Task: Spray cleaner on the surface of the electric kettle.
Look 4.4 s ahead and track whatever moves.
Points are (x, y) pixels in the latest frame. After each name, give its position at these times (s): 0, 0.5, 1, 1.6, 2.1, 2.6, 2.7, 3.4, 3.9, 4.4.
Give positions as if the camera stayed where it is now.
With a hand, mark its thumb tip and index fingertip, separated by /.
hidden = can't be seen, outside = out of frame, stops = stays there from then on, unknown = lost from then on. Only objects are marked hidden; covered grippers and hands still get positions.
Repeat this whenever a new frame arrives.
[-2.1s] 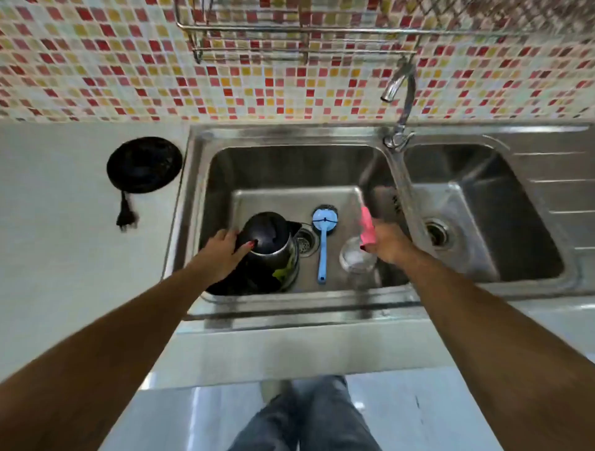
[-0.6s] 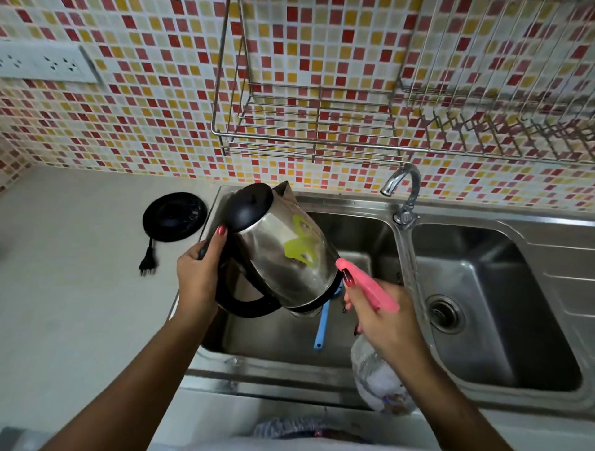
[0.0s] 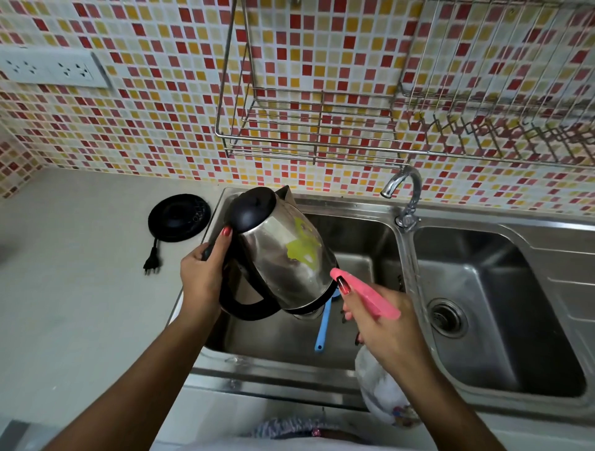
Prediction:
steel electric kettle with black lid: (281, 253) (278, 254) (275, 253) (278, 257) (276, 257) (275, 257) (275, 257) (279, 299) (278, 300) (289, 302)
clear spray bottle with pink trigger: (381, 359) (376, 351) (370, 349) (382, 329) (389, 342) (389, 369) (392, 372) (375, 371) (360, 357) (357, 356)
left hand: (227, 229)/(235, 247) (229, 228)/(235, 241) (229, 227)/(236, 241) (231, 230)/(236, 244) (227, 231)/(230, 248) (227, 229)/(230, 246) (229, 230)/(234, 244) (263, 291)/(249, 295) (259, 296)/(248, 290) (285, 283)/(282, 265)
right hand: (343, 287)/(348, 309) (340, 276)/(348, 303) (330, 280)/(338, 304) (344, 246)/(348, 279) (354, 257)/(355, 286) (344, 295)/(352, 320) (346, 297)/(355, 323) (352, 303)/(348, 323) (345, 301)/(344, 319) (342, 300)/(340, 317)

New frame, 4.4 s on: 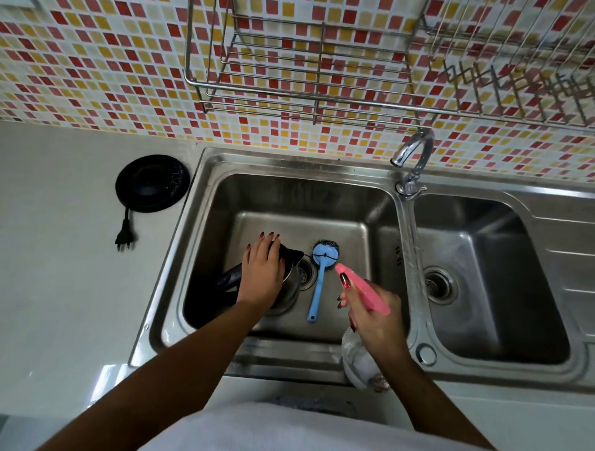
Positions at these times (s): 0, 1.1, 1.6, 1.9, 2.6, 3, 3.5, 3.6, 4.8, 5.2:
steel electric kettle with black lid: (282, 279) (278, 287) (280, 292) (279, 293) (276, 288) (283, 298) stops
clear spray bottle with pink trigger: (360, 345) (360, 370) (370, 384) (368, 384) (367, 383) (373, 376) (363, 346) (363, 345) (358, 349) (355, 354)
left hand: (278, 259)/(274, 238) (226, 284)/(223, 267) (230, 288)/(228, 269) (229, 290)/(228, 272) (221, 279)/(220, 261) (231, 304)/(234, 280) (232, 317)/(235, 291) (233, 317)/(237, 292) (234, 315)/(238, 289) (235, 313)/(238, 288)
right hand: (344, 285)/(341, 301) (296, 305)/(313, 311) (298, 312)/(317, 316) (298, 311)/(316, 313) (297, 307)/(317, 314) (312, 262)/(312, 277) (300, 268)/(316, 289) (297, 267)/(308, 282) (299, 270)/(301, 272) (296, 270)/(291, 271)

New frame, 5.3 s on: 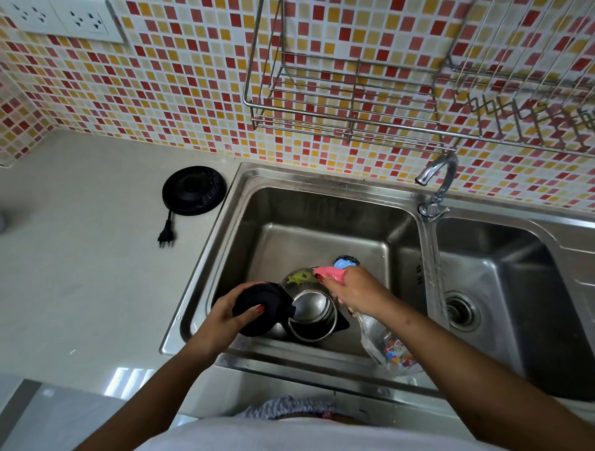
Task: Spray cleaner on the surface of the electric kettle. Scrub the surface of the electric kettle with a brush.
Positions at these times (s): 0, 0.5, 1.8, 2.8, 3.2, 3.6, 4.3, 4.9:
steel electric kettle with black lid: (307, 304) (307, 304) (296, 284) (281, 265) (279, 262) (289, 264) (285, 254) (282, 246)
clear spray bottle with pink trigger: (381, 337) (384, 339) (371, 300) (374, 329) stops
blue scrub brush: (345, 263) (345, 263) (345, 263) (323, 267) (312, 260) (370, 316) (363, 338) (402, 358)
left hand: (261, 309)/(265, 286) (261, 309)/(265, 287) (282, 285)/(268, 274) (251, 238)/(245, 241) (234, 209)/(228, 239) (240, 204)/(231, 238) (242, 195)/(237, 224) (229, 193)/(229, 221)
right hand: (323, 275)/(314, 281) (324, 278)/(325, 290) (354, 312)/(380, 277) (337, 291)/(337, 277) (338, 284)/(328, 261) (364, 288)/(350, 264) (363, 305)/(353, 271) (371, 301)/(360, 269)

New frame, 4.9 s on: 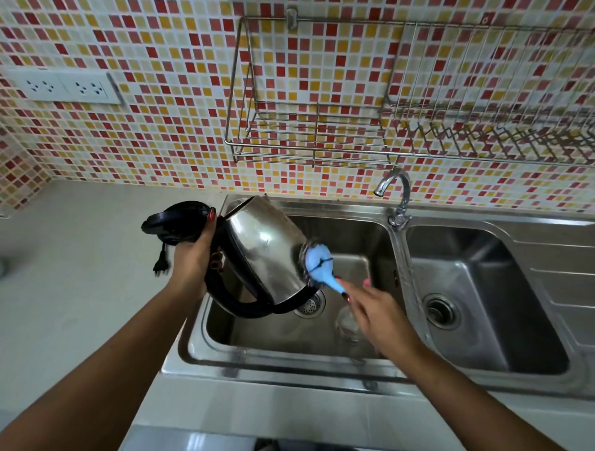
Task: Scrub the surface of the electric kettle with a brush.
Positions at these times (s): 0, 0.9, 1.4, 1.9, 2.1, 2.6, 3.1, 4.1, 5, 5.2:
steel electric kettle with black lid: (266, 256) (283, 273) (280, 270) (287, 266) (293, 264) (301, 265) (289, 270) (287, 291) stops
blue scrub brush: (326, 275) (294, 245) (341, 267) (353, 278) (361, 262) (343, 274) (338, 264) (347, 260) (315, 255) (337, 260)
left hand: (218, 214)/(219, 239) (241, 216)/(242, 235) (236, 222)/(235, 235) (253, 237)/(241, 231) (257, 257)/(242, 240) (263, 284)/(258, 264) (299, 297)/(303, 292) (246, 323)/(250, 292) (246, 316)/(248, 290) (247, 317)/(252, 288)
right hand: (347, 296)/(334, 269) (321, 268)/(306, 245) (352, 273)/(338, 259) (346, 255)/(335, 261) (329, 230)/(323, 249) (326, 256)/(325, 266) (306, 278)/(311, 260) (367, 259)/(367, 259) (346, 258)/(341, 258) (357, 264)/(350, 261)

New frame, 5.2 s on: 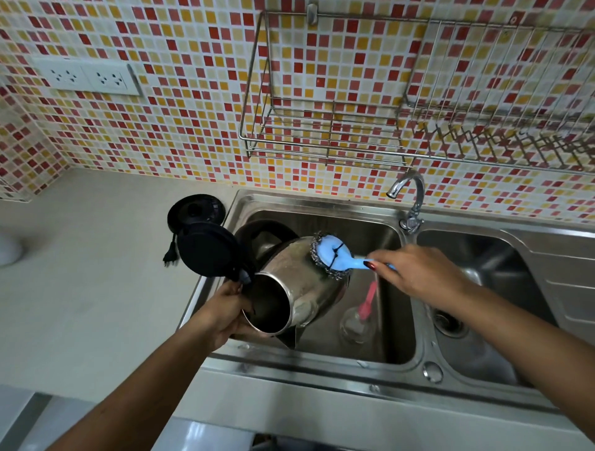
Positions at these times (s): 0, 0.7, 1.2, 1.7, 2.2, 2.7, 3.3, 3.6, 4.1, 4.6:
steel electric kettle with black lid: (296, 286) (295, 292) (291, 301) (294, 298) (276, 278) (280, 271) (285, 288) (292, 297) (296, 294) (296, 291)
blue scrub brush: (346, 260) (329, 239) (298, 267) (319, 262) (319, 285) (342, 266) (339, 292) (339, 292) (338, 285) (334, 288)
left hand: (253, 312)/(259, 284) (248, 310)/(255, 285) (243, 315)/(253, 292) (252, 315)/(261, 293) (243, 312)/(251, 277) (248, 301)/(261, 287) (275, 301)/(280, 302) (284, 304)/(279, 303) (288, 285)/(261, 302) (277, 268)/(273, 278)
right hand: (366, 266)/(359, 263) (350, 231)/(357, 238) (336, 250)/(340, 256) (345, 255)/(341, 251) (352, 294)/(346, 285) (359, 282)/(354, 276) (342, 309)/(342, 309) (341, 310)/(341, 303) (333, 304)/(337, 301) (321, 319)/(323, 305)

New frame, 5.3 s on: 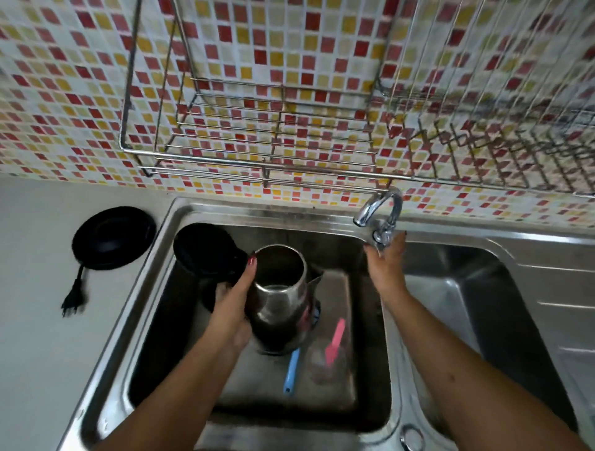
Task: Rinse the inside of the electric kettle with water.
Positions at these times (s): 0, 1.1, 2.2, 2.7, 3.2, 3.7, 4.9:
steel electric kettle with black lid: (281, 298) (345, 269) (349, 276) (331, 267) (324, 259) (323, 271) (289, 284)
left hand: (255, 262)/(253, 263) (341, 223)/(321, 235) (339, 296)/(342, 285) (325, 289)/(320, 274) (315, 250)/(307, 242) (317, 259)/(301, 251) (277, 289)/(274, 278)
right hand: (365, 244)/(398, 231) (372, 241)/(374, 235) (361, 310)/(379, 286) (347, 295)/(363, 263) (342, 257)/(349, 238) (364, 255)/(354, 245) (314, 276)/(311, 258)

